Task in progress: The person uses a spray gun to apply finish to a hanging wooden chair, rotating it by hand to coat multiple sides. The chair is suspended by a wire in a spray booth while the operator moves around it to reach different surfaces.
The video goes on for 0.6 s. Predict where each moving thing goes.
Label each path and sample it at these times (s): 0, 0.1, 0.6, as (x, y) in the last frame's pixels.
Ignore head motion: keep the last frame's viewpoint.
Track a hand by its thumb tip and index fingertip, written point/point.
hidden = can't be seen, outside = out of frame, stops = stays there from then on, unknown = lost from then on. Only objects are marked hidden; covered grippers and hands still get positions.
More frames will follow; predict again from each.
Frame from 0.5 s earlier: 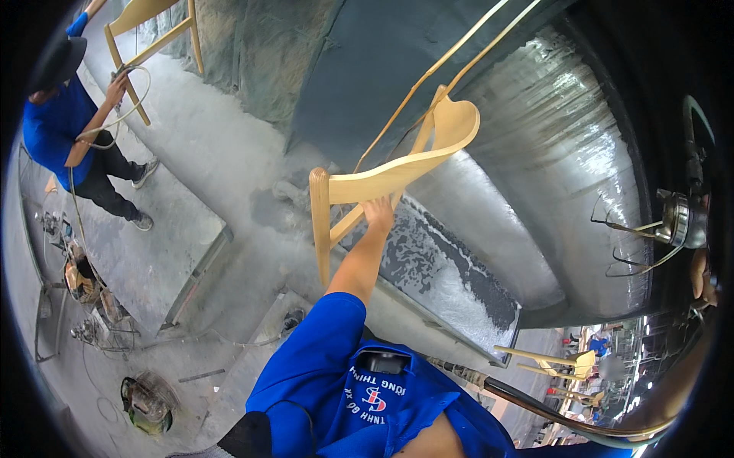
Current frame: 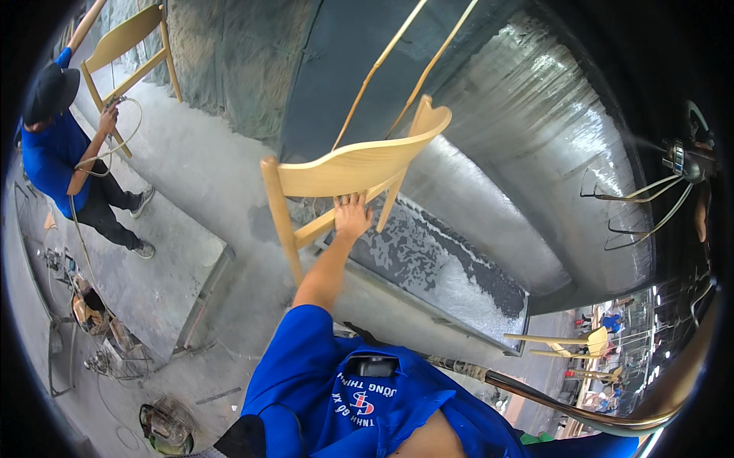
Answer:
light wooden chair frame: (350, 172) (345, 164) (334, 176)
metal spray gun with hose: (688, 163) (694, 178) (676, 273)
left hand: (369, 208)/(360, 188) (363, 209)/(356, 191) (325, 210)/(327, 205)
right hand: (674, 300)/(652, 260) (676, 303)/(655, 262) (694, 314)/(680, 276)

